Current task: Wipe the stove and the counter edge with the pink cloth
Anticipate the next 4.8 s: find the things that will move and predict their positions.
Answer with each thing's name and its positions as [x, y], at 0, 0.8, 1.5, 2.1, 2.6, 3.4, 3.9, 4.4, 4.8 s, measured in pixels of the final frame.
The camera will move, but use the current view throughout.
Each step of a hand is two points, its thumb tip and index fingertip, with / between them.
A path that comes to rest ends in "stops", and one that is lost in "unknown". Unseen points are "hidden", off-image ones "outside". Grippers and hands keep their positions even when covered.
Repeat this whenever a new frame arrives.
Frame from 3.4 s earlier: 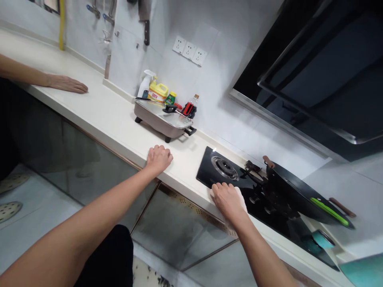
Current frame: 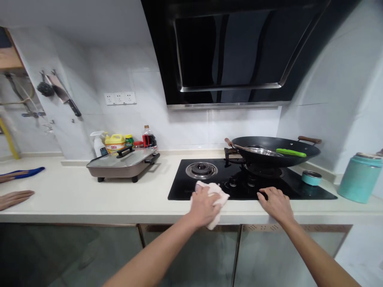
pink cloth: [213, 199] [181, 181] [178, 166] [181, 189] [217, 178] [232, 169] [219, 177] [213, 192] [223, 202]
left hand: [220, 206]/[221, 198] [185, 177]/[184, 173] [187, 162]/[187, 160] [187, 183]/[187, 179] [226, 174]/[227, 173] [242, 168]/[242, 165] [229, 174]/[230, 173] [224, 190]/[226, 185] [235, 200]/[238, 194]

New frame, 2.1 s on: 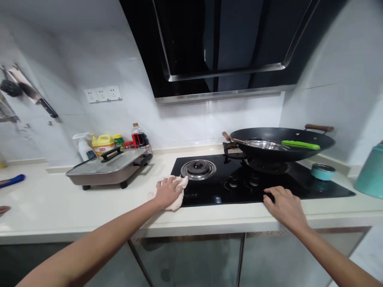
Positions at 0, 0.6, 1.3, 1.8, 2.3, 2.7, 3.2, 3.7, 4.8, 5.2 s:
pink cloth: [175, 193] [214, 178] [231, 166] [217, 176] [210, 195] [222, 207] [243, 212] [205, 208] [200, 220] [251, 211]
left hand: [181, 186]/[182, 181] [225, 173]/[225, 171] [242, 164]/[243, 161] [228, 173]/[229, 170] [222, 193]/[225, 186] [235, 204]/[239, 197] [243, 208]/[239, 185] [137, 206]/[139, 203] [135, 196]/[136, 200] [135, 199]/[136, 201]
right hand: [266, 195]/[265, 192] [266, 194]/[264, 192] [266, 193]/[263, 190] [267, 193]/[263, 191] [266, 193]/[263, 191] [266, 191]/[262, 190] [264, 189]/[260, 185] [199, 205]/[206, 188] [194, 220]/[200, 209] [249, 205]/[254, 201]

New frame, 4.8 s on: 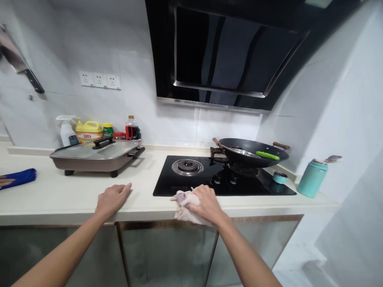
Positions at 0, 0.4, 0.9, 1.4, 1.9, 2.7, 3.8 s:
pink cloth: [190, 207] [230, 203] [251, 194] [244, 183] [224, 177] hidden [245, 198]
right hand: [186, 206]/[191, 199] [230, 198]/[233, 195] [245, 188]/[249, 180] [240, 175]/[239, 175] [222, 173]/[223, 177] unknown

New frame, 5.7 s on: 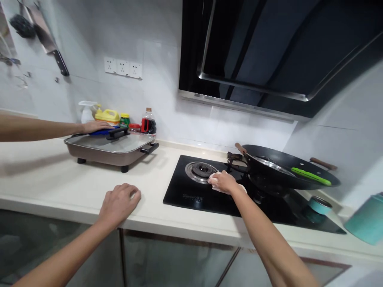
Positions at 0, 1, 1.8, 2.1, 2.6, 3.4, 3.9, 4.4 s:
pink cloth: [223, 185] [235, 209] [266, 209] [221, 207] [197, 193] [204, 223] [268, 225] [204, 220]
right hand: [210, 182]/[211, 179] [236, 218]/[234, 208] [264, 211]/[262, 205] [220, 209]/[218, 202] [185, 182]/[187, 178] [194, 218]/[198, 215] [268, 207]/[265, 206] [192, 210]/[194, 202]

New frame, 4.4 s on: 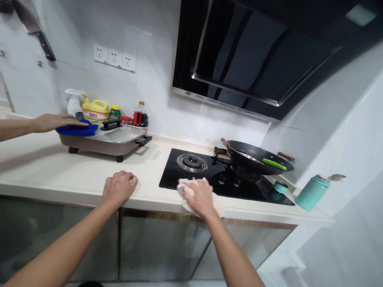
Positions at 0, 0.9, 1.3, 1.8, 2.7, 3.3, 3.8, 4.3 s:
pink cloth: [194, 199] [255, 208] [265, 213] [259, 197] [224, 212] [283, 218] [231, 212] [167, 207]
left hand: [134, 177]/[134, 181] [134, 176]/[130, 178] [134, 176]/[131, 179] [135, 177]/[132, 180] [134, 176]/[130, 178] [136, 176]/[132, 178] [140, 176]/[133, 179] [143, 179]/[143, 176]
right hand: [184, 191]/[185, 186] [252, 194]/[252, 196] [263, 200]/[264, 203] [256, 187]/[260, 186] [227, 224]/[221, 204] [285, 224]/[285, 209] [231, 213]/[229, 201] [162, 208]/[164, 196]

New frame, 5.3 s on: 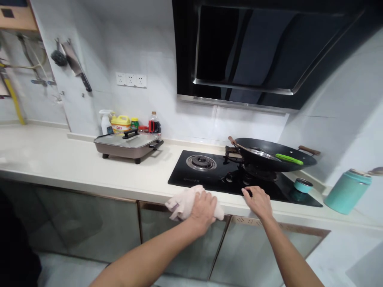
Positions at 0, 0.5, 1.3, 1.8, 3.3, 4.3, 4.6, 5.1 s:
pink cloth: [188, 204] [201, 205] [86, 197] [121, 199] [109, 195] [185, 201] [209, 203] [201, 206]
left hand: [217, 218]/[215, 199] [223, 212]/[228, 200] [97, 201]/[106, 183] [133, 205]/[140, 189] [115, 201]/[124, 186] [204, 205]/[207, 197] [231, 206]/[231, 202] [210, 213]/[222, 200]
right hand: [244, 190]/[245, 190] [247, 193]/[246, 192] [246, 193]/[245, 192] [246, 193]/[246, 192] [247, 194]/[247, 192] [246, 191]/[245, 190] [250, 189]/[247, 186] [221, 216]/[218, 195]

